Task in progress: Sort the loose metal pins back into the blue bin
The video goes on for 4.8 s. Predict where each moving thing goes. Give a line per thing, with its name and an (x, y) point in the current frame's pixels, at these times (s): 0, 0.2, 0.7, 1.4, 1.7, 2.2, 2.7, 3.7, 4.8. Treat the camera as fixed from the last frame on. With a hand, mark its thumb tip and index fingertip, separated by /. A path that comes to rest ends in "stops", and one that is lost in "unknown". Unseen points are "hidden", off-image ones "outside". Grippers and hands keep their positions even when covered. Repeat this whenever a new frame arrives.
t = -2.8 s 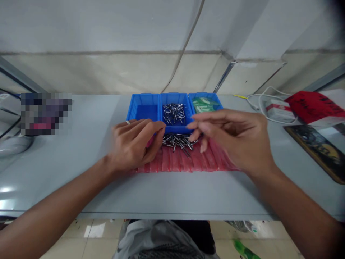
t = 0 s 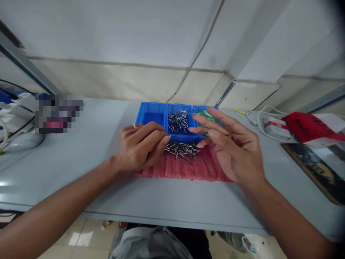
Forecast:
small metal pin: hidden hidden hidden (187, 144) (185, 145) (200, 117) hidden hidden hidden
left hand: (167, 136)/(164, 141) (167, 139)/(165, 142) (170, 140)/(166, 145) (174, 147)/(172, 144) (173, 145)/(170, 146) (167, 141)/(166, 144) (170, 143)/(167, 147) (174, 143)/(173, 143) (169, 140)/(169, 143)
right hand: (208, 134)/(207, 112) (194, 147)/(183, 144) (186, 154)/(176, 152) (195, 147)/(197, 144) (195, 149)/(194, 144) (214, 128)/(210, 119) (186, 156)/(176, 154) (192, 146)/(191, 146) (189, 150)/(182, 149)

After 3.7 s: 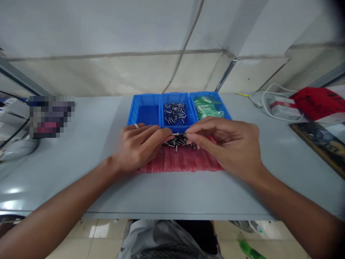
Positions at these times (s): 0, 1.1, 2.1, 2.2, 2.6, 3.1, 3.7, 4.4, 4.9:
left hand: (171, 135)/(169, 135) (164, 133)/(165, 135) (169, 143)/(174, 141) (170, 140)/(171, 138) (169, 139)/(167, 137) (175, 149)/(168, 139) (169, 139)/(169, 135) (164, 135)/(152, 148) (165, 135)/(151, 148)
right hand: (189, 136)/(188, 136) (189, 141)/(181, 140) (189, 145)/(190, 131) (191, 144)/(190, 135) (191, 140)/(189, 136) (192, 141)/(192, 137) (196, 136)/(197, 132) (204, 120)/(198, 105) unknown

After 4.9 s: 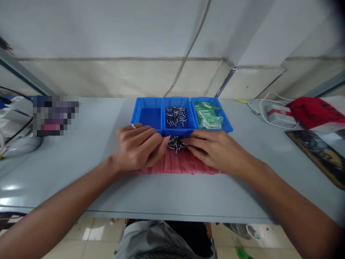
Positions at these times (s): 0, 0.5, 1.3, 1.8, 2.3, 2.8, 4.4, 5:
small metal pin: hidden (185, 135) (181, 135) (181, 129) hidden hidden hidden hidden
left hand: (166, 138)/(152, 150) (168, 139)/(158, 148) (167, 140)/(171, 137) (164, 135)/(170, 128) (160, 133)/(164, 129) (173, 142)/(174, 132) (166, 133)/(169, 129) (159, 134)/(170, 128)

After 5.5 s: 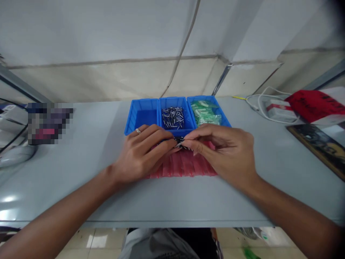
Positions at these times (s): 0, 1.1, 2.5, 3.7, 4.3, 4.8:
left hand: (172, 149)/(174, 145) (164, 139)/(153, 149) (161, 136)/(167, 129) stops
right hand: (184, 142)/(187, 142) (214, 141)/(211, 146) (232, 147)/(216, 142) (218, 177)/(212, 150) (226, 145)/(208, 132) (197, 132)/(189, 133)

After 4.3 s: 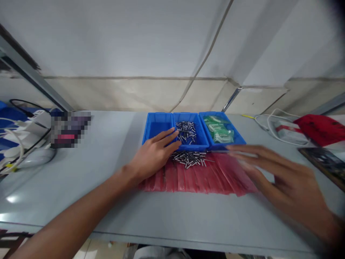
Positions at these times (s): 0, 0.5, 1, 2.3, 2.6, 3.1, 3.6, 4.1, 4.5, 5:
small metal pin: hidden hidden hidden hidden hidden hidden (195, 155) (203, 156) (211, 133) hidden
left hand: (173, 148)/(180, 143) (175, 148)/(181, 144) (176, 149)/(183, 142) (190, 162)/(184, 160) (175, 147)/(178, 146) (174, 148)/(177, 149) (183, 156)/(185, 156) (184, 157)/(183, 153) (176, 149)/(181, 146) (177, 150)/(178, 152)
right hand: (241, 164)/(224, 150) (211, 148)/(203, 148) (197, 158)/(187, 157) (205, 162)/(205, 159) (221, 143)/(210, 128) (196, 162)/(188, 161) (205, 161)/(206, 157) (211, 160)/(213, 154) (220, 146)/(219, 132) (199, 164)/(187, 162)

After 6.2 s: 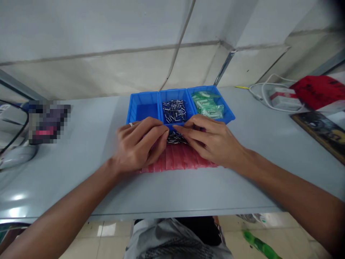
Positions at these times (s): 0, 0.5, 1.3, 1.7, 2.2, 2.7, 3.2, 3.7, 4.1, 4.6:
small metal pin: hidden (178, 133) (182, 130) (180, 133) (183, 119) hidden hidden hidden hidden hidden
small metal pin: hidden hidden hidden hidden hidden hidden (182, 131) (178, 128) (181, 132) (181, 117)
left hand: (164, 132)/(168, 131) (171, 138)/(172, 136) (168, 133)/(166, 132) (168, 135)/(167, 134) (162, 131)/(161, 135) (163, 131)/(160, 135) (173, 135)/(171, 129) (168, 131)/(167, 130) (170, 136)/(168, 135) (164, 131)/(164, 130)
right hand: (187, 134)/(174, 130) (186, 136)/(180, 133) (195, 131)/(196, 127) (194, 133)/(195, 128) (201, 121)/(197, 112) (186, 141)/(172, 138) (194, 133)/(191, 130) (192, 132)/(187, 128) (194, 133)/(192, 128) (196, 122)/(195, 113)

